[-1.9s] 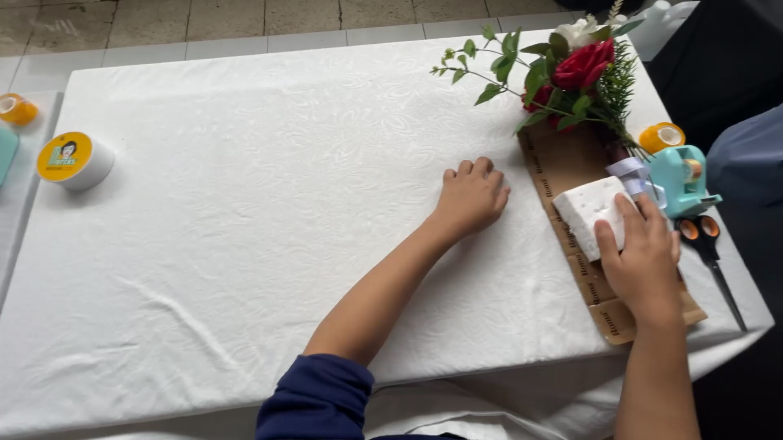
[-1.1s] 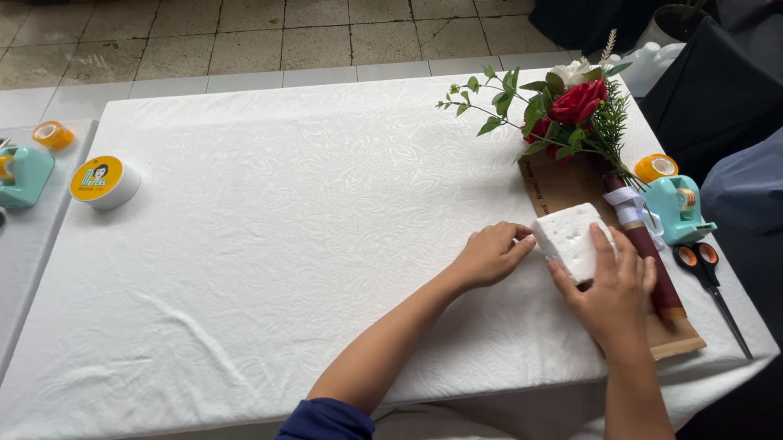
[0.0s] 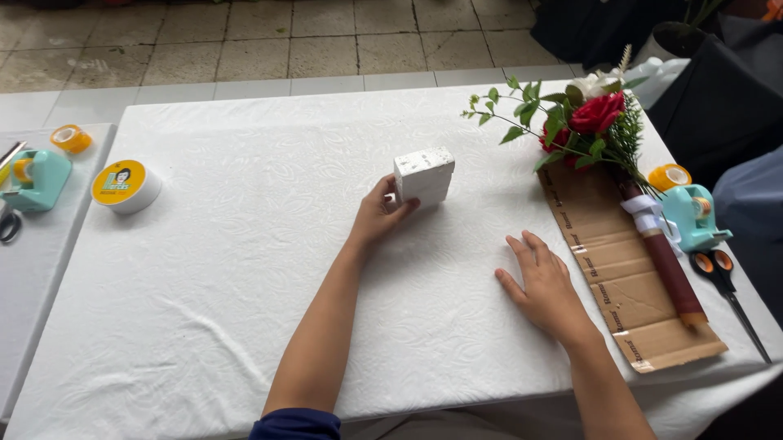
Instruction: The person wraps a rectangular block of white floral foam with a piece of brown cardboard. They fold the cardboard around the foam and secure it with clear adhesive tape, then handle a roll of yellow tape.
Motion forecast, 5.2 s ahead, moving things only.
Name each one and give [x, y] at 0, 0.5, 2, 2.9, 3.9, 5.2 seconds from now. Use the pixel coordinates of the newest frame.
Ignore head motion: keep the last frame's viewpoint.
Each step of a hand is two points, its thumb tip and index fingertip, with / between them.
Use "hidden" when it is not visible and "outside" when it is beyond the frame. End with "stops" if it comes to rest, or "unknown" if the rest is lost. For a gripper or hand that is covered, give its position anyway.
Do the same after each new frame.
white foam block: [423, 176] [430, 183] [429, 180] [426, 174] [390, 166] [394, 143]
brown cardboard strip: [615, 263] [615, 263] [615, 263] [621, 252] [570, 268] [458, 210]
left hand: [423, 206]/[407, 177] [419, 208]/[414, 181] [421, 208]/[413, 179] [413, 196]/[403, 168] [368, 172]/[386, 160] [368, 171]/[387, 163]
right hand: [498, 270]/[508, 240] [574, 274]/[593, 243] [637, 341]/[628, 306] [658, 369]/[645, 320] [742, 288]/[729, 281] [487, 178]/[481, 167]

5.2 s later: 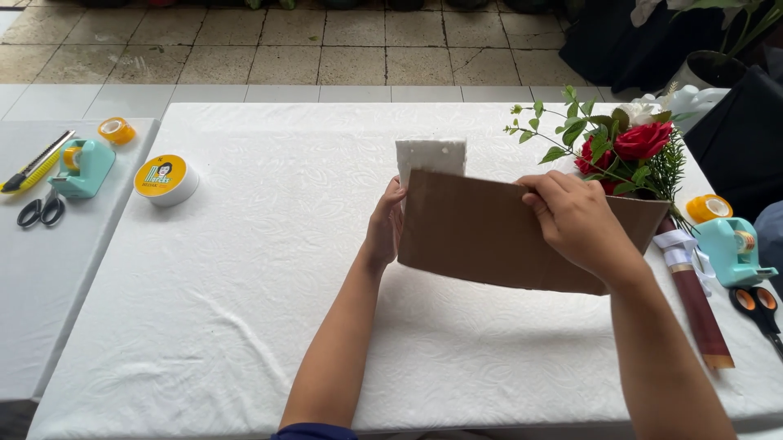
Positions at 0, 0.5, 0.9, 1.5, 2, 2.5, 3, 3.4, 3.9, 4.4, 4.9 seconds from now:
white foam block: [431, 158] [445, 160] [446, 173] [440, 175] [441, 177] [406, 158] [428, 162] [446, 169] [475, 170] [476, 164] [456, 160]
brown cardboard strip: [520, 235] [508, 225] [510, 230] [508, 231] [507, 235] [492, 183] [466, 203] [458, 219] [472, 223] [476, 210] [492, 173]
left hand: [404, 184]/[421, 177] [428, 192]/[435, 177] [439, 207]/[432, 190] [447, 213]/[438, 187] [447, 213]/[441, 199] [425, 179]/[415, 179] [444, 194]/[434, 190] [460, 210]/[449, 190] [477, 215]/[466, 189] [481, 208]/[461, 187] [486, 200]/[455, 184]
right hand: [525, 199]/[517, 187] [501, 184]/[514, 181] [502, 188]/[511, 184] [499, 192]/[506, 185] [502, 197]/[507, 187] [447, 219]/[479, 174] [442, 236]/[482, 183] [473, 229]/[498, 176] [492, 216]/[486, 181] [490, 206]/[517, 181] [453, 223]/[491, 193]

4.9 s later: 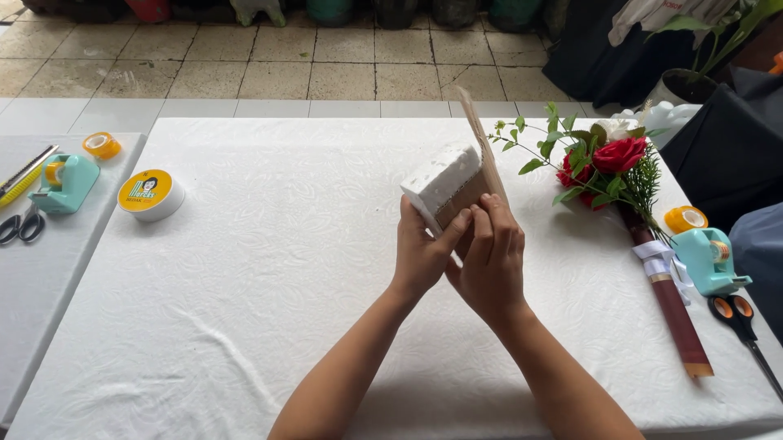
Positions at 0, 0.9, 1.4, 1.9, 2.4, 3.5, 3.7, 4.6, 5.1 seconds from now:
white foam block: [439, 177] [380, 179] [383, 195] [375, 196] [386, 195] [365, 204] [351, 202] [363, 201] [366, 201]
brown cardboard strip: [475, 189] [451, 163] [448, 174] [445, 176] [457, 168] [420, 161] [404, 158] [415, 159] [418, 159]
left hand: [468, 216]/[438, 200] [408, 192]/[396, 180] [410, 197]/[396, 181] [396, 194]/[383, 182] [410, 195]/[396, 184] [390, 201]/[388, 191] [374, 197]/[375, 180] [389, 202]/[386, 187] [392, 202]/[387, 185]
right hand: [437, 238]/[473, 209] [437, 253]/[438, 234] [465, 216]/[465, 217] [455, 221]/[453, 200] [459, 217]/[462, 195] [563, 277]/[544, 268] [727, 258]/[744, 260] [744, 265]/[738, 271] [757, 281]/[748, 281]

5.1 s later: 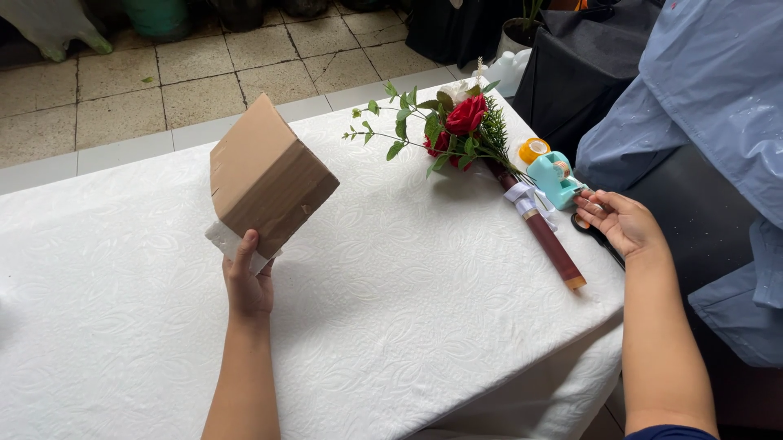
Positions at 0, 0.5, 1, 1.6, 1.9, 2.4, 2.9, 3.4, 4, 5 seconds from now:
white foam block: [225, 240] [226, 239] [231, 236] [254, 230] [255, 232] [255, 236] [263, 237] [262, 235] [269, 231] [284, 227]
brown cardboard strip: [269, 177] [270, 176] [274, 176] [303, 171] [294, 161] [291, 166] [304, 174] [303, 174] [303, 173] [313, 170]
left hand: [252, 233]/[247, 213] [253, 232]/[249, 213] [259, 232]/[253, 214] [277, 220]/[279, 208] [282, 220]/[277, 201] [281, 228]/[274, 208] [291, 230]/[283, 207] [292, 230]/[284, 209] [297, 220]/[280, 208] [318, 224]/[296, 218]
right hand: [597, 194]/[592, 196] [593, 193]/[592, 198] [582, 199]/[586, 210] [584, 194]/[586, 205] [583, 198]/[588, 201] [579, 192]/[581, 210] [581, 201]/[582, 216] [577, 201]/[587, 221] [374, 231]/[368, 238] [325, 245]/[331, 263]

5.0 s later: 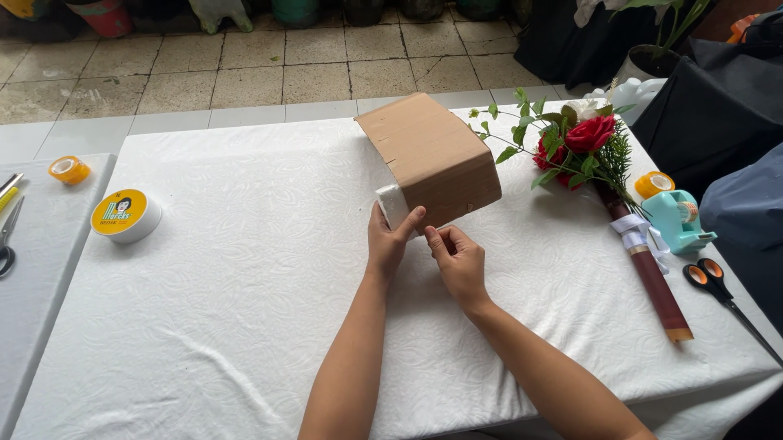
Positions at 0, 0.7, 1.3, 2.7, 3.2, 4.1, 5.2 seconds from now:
right hand: [428, 229]/[428, 248] [431, 226]/[431, 246] [418, 233]/[419, 243] [438, 229]/[438, 243] [436, 228]/[435, 244] [500, 197]/[524, 205] [429, 232]/[425, 245]

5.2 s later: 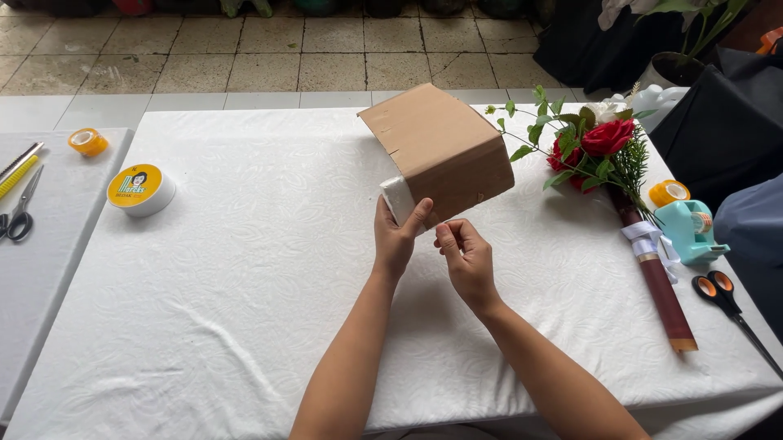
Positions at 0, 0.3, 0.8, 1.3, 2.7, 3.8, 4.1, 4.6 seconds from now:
white foam block: [398, 199] [401, 201] [405, 202] [411, 200] [404, 199] [451, 236] [447, 229] [379, 201]
brown cardboard strip: [438, 153] [437, 146] [439, 147] [456, 150] [463, 158] [485, 173] [471, 172] [433, 145]
left hand: [432, 201]/[412, 192] [440, 204]/[417, 195] [439, 206]/[416, 197] [443, 210]/[419, 194] [439, 200]/[424, 190] [435, 212]/[453, 223] [424, 210]/[442, 212] [405, 207]/[400, 178]
right hand: [441, 226]/[436, 238] [441, 221]/[438, 239] [442, 220]/[441, 241] [448, 218]/[444, 236] [442, 224]/[450, 231] [459, 235]/[466, 227] [456, 225]/[467, 235] [710, 229]/[728, 236]

